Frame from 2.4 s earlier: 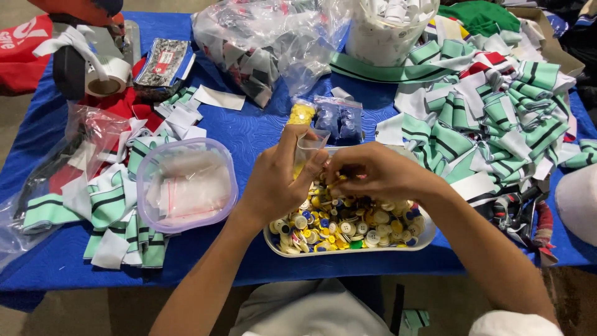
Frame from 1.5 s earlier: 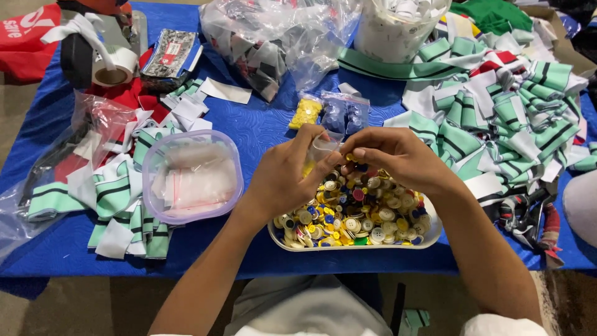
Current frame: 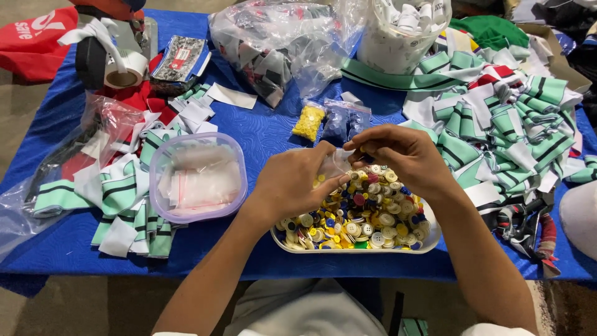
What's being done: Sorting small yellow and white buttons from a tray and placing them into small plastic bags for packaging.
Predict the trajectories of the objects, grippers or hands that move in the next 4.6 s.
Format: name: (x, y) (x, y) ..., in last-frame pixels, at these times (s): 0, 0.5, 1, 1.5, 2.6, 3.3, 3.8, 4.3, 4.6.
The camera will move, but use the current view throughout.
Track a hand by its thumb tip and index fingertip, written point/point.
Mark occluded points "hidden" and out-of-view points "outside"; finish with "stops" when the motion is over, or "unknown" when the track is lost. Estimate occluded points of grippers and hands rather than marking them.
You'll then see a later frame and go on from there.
right hand: (365, 148)/(352, 139) (374, 151)/(359, 143) (367, 158)/(358, 150) (363, 158)/(360, 145) (369, 139)/(363, 129) (363, 155)/(351, 145) (361, 156)/(351, 146) (359, 161)/(347, 150) (363, 148)/(354, 137)

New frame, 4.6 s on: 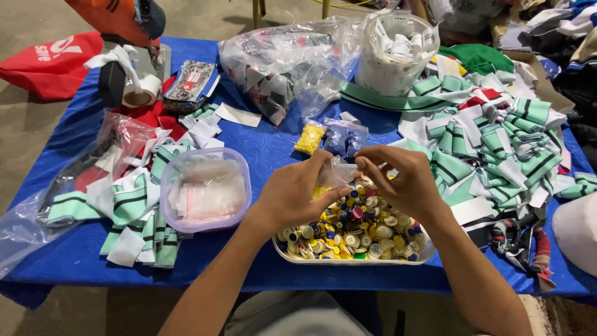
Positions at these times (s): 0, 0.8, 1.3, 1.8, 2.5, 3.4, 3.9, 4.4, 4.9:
small clear zip bag with yellow buttons: (334, 176) (333, 165) (330, 167) (328, 163) (329, 166) (324, 164) stops
left hand: (344, 192)/(332, 164) (328, 183)/(333, 143) (336, 183)/(341, 155) (334, 182)/(339, 149) (342, 185)/(357, 142) (337, 186)/(341, 128) (339, 187)/(341, 132) (342, 190)/(329, 125) (336, 179)/(336, 146)
right hand: (360, 162)/(352, 152) (345, 202)/(333, 190) (345, 201)/(333, 189) (346, 190)/(335, 184) (352, 185)/(334, 171) (352, 188)/(338, 179) (355, 168)/(347, 171) (356, 179)/(342, 172) (358, 181)/(345, 174)

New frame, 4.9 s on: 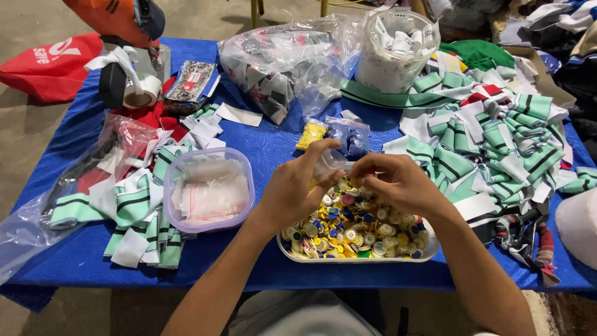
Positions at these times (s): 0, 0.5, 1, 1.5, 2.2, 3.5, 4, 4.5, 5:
left hand: (340, 178)/(339, 145) (345, 180)/(339, 163) (344, 173)/(341, 154) (338, 172)/(335, 160) (339, 168)/(336, 158) (342, 175)/(338, 163) stops
right hand: (361, 180)/(348, 174) (354, 191)/(350, 188) (331, 244)/(319, 204) (345, 203)/(326, 197) (354, 176)/(338, 172) (349, 186)/(342, 184) (349, 184)/(339, 179) (346, 207)/(332, 206) (347, 210)/(334, 208)

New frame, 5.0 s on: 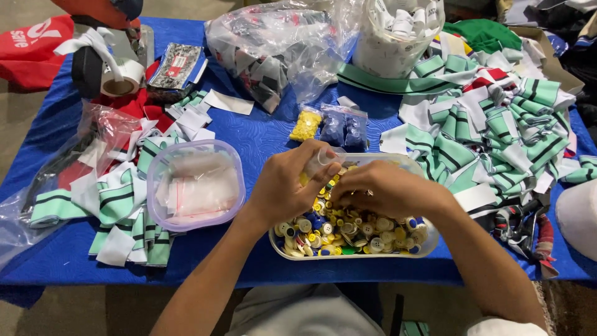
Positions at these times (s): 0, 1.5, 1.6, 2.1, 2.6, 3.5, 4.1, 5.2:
small clear zip bag with yellow buttons: (317, 164) (331, 173) (331, 174) (333, 170) (332, 169) (323, 147) stops
left hand: (338, 169)/(334, 158) (337, 190)/(340, 165) (338, 192)/(342, 162) (336, 190)/(341, 156) (341, 182)/(342, 149) (338, 164)/(328, 143) (334, 168)/(324, 128) (337, 170)/(328, 127)
right hand: (342, 204)/(330, 202) (351, 172)/(339, 166) (351, 168)/(339, 164) (359, 162)/(355, 153) (359, 168)/(350, 160) (370, 154)/(363, 142) (339, 208)/(326, 195) (350, 184)/(334, 178)

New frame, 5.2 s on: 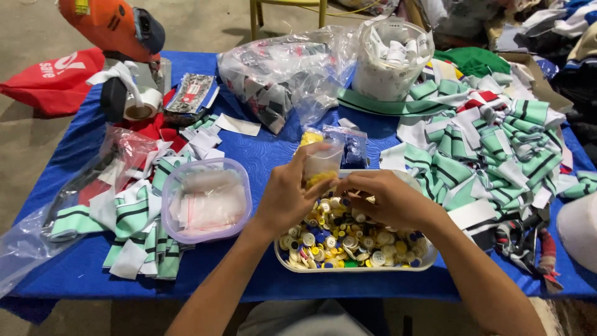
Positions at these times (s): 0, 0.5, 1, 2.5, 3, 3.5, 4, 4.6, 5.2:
small clear zip bag with yellow buttons: (323, 163) (321, 175) (320, 171) (325, 174) (329, 190) (332, 197) (335, 203) (333, 197) (337, 200)
left hand: (337, 185)/(328, 145) (340, 183)/(331, 155) (337, 176)/(336, 153) (345, 186)/(336, 157) (339, 202)/(342, 180) (338, 202)/(342, 190) (336, 205)/(345, 194) (333, 204)/(340, 190) (331, 207)/(341, 189)
right hand: (350, 199)/(335, 193) (352, 194)/(336, 188) (347, 198)/(333, 190) (348, 199)/(341, 194) (350, 194)/(345, 191) (349, 199)/(347, 195) (349, 205)/(346, 203) (352, 200)/(342, 202) (347, 203)/(350, 206)

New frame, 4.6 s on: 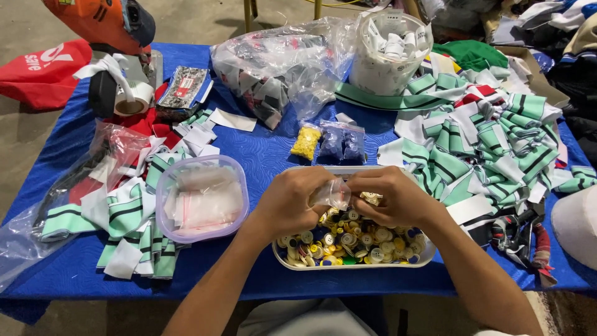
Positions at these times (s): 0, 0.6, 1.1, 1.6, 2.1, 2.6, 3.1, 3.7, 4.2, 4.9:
small clear zip bag with yellow buttons: (331, 194) (336, 197) (337, 197) (340, 199) (340, 202) (330, 188) (327, 180) stops
left hand: (332, 201)/(338, 187) (330, 204)/(340, 186) (332, 208)/(336, 187) (326, 210)/(333, 188) (325, 211)/(334, 191) (328, 195)/(337, 172) (345, 192)/(335, 168) (347, 200)/(331, 173) (339, 192)/(330, 170) (341, 193)/(334, 176)
right hand: (350, 197)/(340, 199) (345, 200)/(348, 203) (346, 205)/(351, 205) (348, 199)/(355, 203) (344, 195)/(337, 195) (357, 178)/(350, 183) (352, 195)/(342, 191) (342, 212)/(335, 202) (351, 203)/(353, 197) (351, 190)/(345, 180)

